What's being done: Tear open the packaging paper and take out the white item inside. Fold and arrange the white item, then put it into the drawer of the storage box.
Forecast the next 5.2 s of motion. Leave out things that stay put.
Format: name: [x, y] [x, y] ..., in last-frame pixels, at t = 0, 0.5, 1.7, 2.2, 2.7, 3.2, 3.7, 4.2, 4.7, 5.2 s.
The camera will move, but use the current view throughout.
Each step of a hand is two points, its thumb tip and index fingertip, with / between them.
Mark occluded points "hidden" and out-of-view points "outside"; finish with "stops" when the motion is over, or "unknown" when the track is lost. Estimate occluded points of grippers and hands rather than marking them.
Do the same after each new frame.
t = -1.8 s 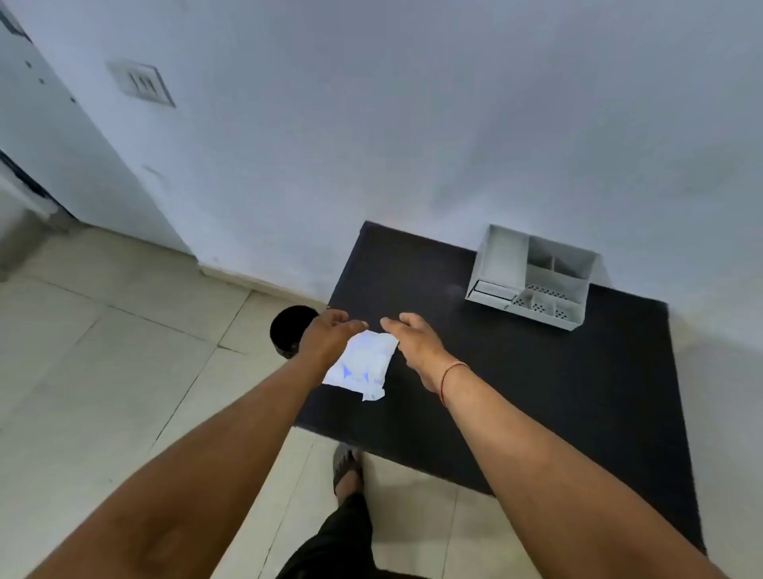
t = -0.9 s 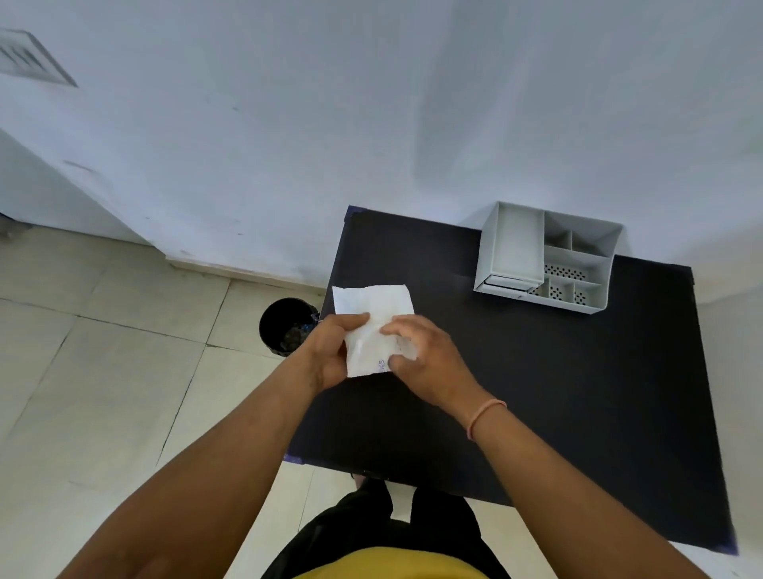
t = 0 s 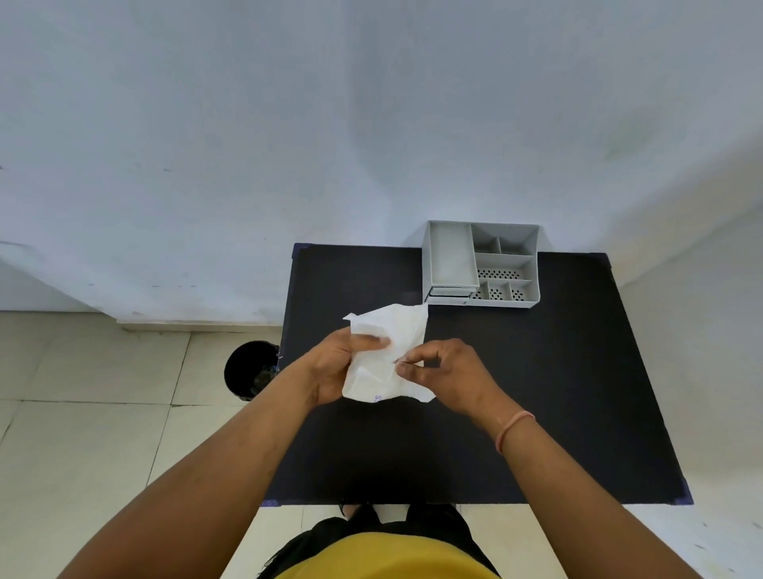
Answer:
white packaging paper with blue print: [389, 352] [393, 348] [427, 350] [430, 340] [411, 371] [431, 384] [393, 383] [368, 398] [384, 386] [384, 386]
folded white plastic gloves: hidden hidden hidden hidden hidden hidden [472, 394] [477, 384] [470, 327] [502, 327]
left hand: [388, 350]/[393, 335] [366, 339]/[358, 334] [421, 336]/[433, 306] [436, 351]/[455, 302] [464, 399]/[483, 367] [384, 338]/[391, 349] [336, 361]/[337, 354] [328, 375]/[315, 365] [457, 308]/[478, 319] [484, 303]/[489, 305]
right hand: [397, 367]/[398, 366] [423, 346]/[417, 338] [461, 333]/[441, 325] [427, 360]/[425, 363] [484, 409]/[483, 405] [444, 411]/[431, 409] [458, 394]/[452, 371] [488, 386]/[487, 372] [487, 339]/[494, 299] [520, 319]/[514, 311]

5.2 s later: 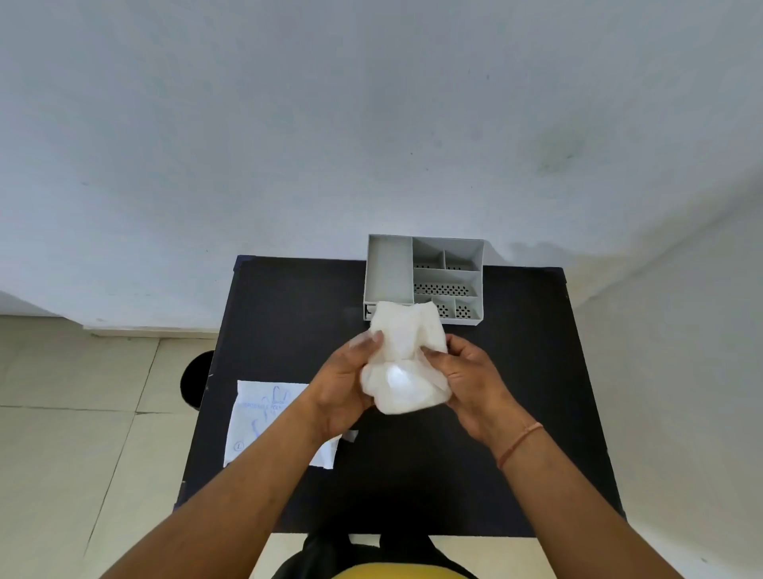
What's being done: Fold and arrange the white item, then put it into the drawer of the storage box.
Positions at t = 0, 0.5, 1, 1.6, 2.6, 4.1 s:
folded white plastic gloves: [404, 357] [422, 368] [419, 343] [423, 344] [404, 357] [436, 363]
left hand: [380, 333]/[396, 333] [391, 316]/[421, 332] [405, 310]/[411, 316] [420, 320]/[424, 327] [384, 340]/[392, 332] [375, 316]/[377, 315]
right hand: [422, 350]/[420, 339] [435, 344]/[429, 338] [466, 369]/[444, 349] [426, 353]/[430, 340] [429, 362]/[415, 346] [439, 386]/[439, 368]

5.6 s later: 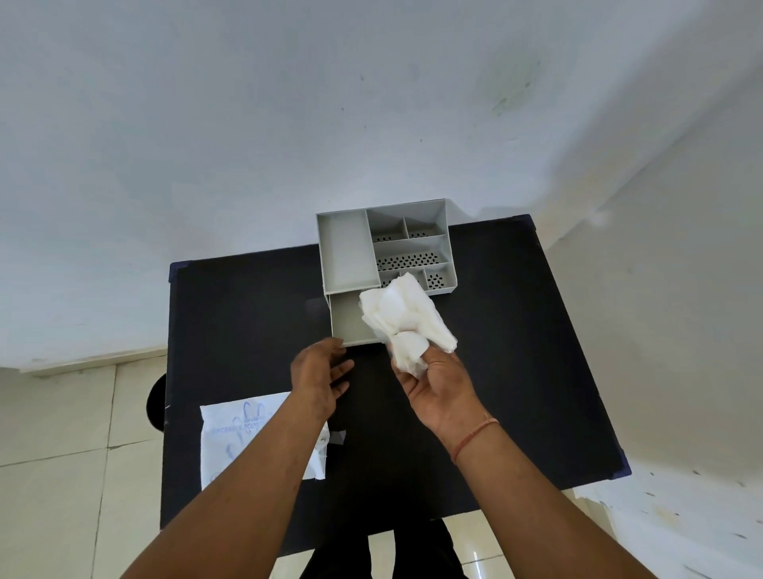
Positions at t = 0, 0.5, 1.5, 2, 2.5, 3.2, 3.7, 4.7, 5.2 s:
folded white plastic gloves: [407, 320] [388, 321] [355, 317] [357, 314] [352, 317] [343, 321] [352, 320] [354, 307] [356, 300]
small grey organizer drawer: [353, 320] [338, 318] [338, 318] [338, 318] [338, 318] [338, 318] [338, 318] [349, 315] [353, 306]
left hand: [339, 346]/[343, 343] [362, 332]/[370, 336] [336, 330]/[335, 310] [338, 311]/[336, 306] [326, 321]/[329, 319] [317, 328]/[328, 307] [340, 322]/[338, 300] [336, 313]/[328, 316] [340, 315]/[340, 308]
right hand: [406, 339]/[411, 323] [382, 335]/[385, 321] [365, 327]/[378, 319] [374, 319]/[373, 307] [370, 322]/[369, 309] [369, 322]/[354, 310] [373, 331]/[356, 310] [376, 322]/[372, 304] [376, 309]/[371, 305]

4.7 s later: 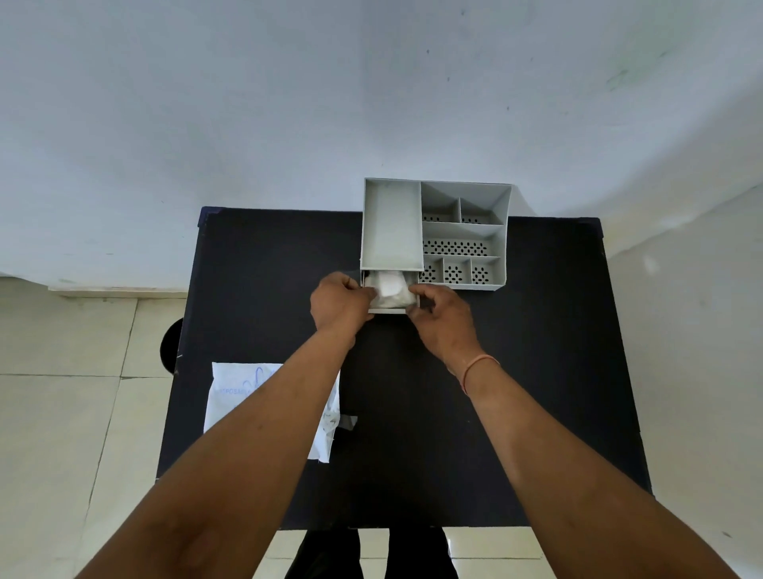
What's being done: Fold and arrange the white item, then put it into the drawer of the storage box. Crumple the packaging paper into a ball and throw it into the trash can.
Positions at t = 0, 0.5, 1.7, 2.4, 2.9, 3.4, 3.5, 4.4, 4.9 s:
white packaging paper with blue print: [253, 396] [253, 396] [253, 396] [272, 415] [248, 422] [192, 413] [165, 419] outside outside
small grey organizer drawer: [391, 300] [393, 289] [394, 276] stops
left hand: [369, 291]/[361, 294] [373, 295]/[374, 287] [354, 281]/[352, 268] [258, 389]/[246, 377] [260, 429]/[238, 394] [214, 418]/[216, 387] [190, 411]/[188, 391] outside outside
right hand: [412, 310]/[410, 289] [414, 296]/[409, 290] [416, 272]/[429, 272] [304, 395]/[319, 359] [284, 397]/[294, 378] [214, 377]/[208, 369] [209, 366]/[211, 353] outside outside

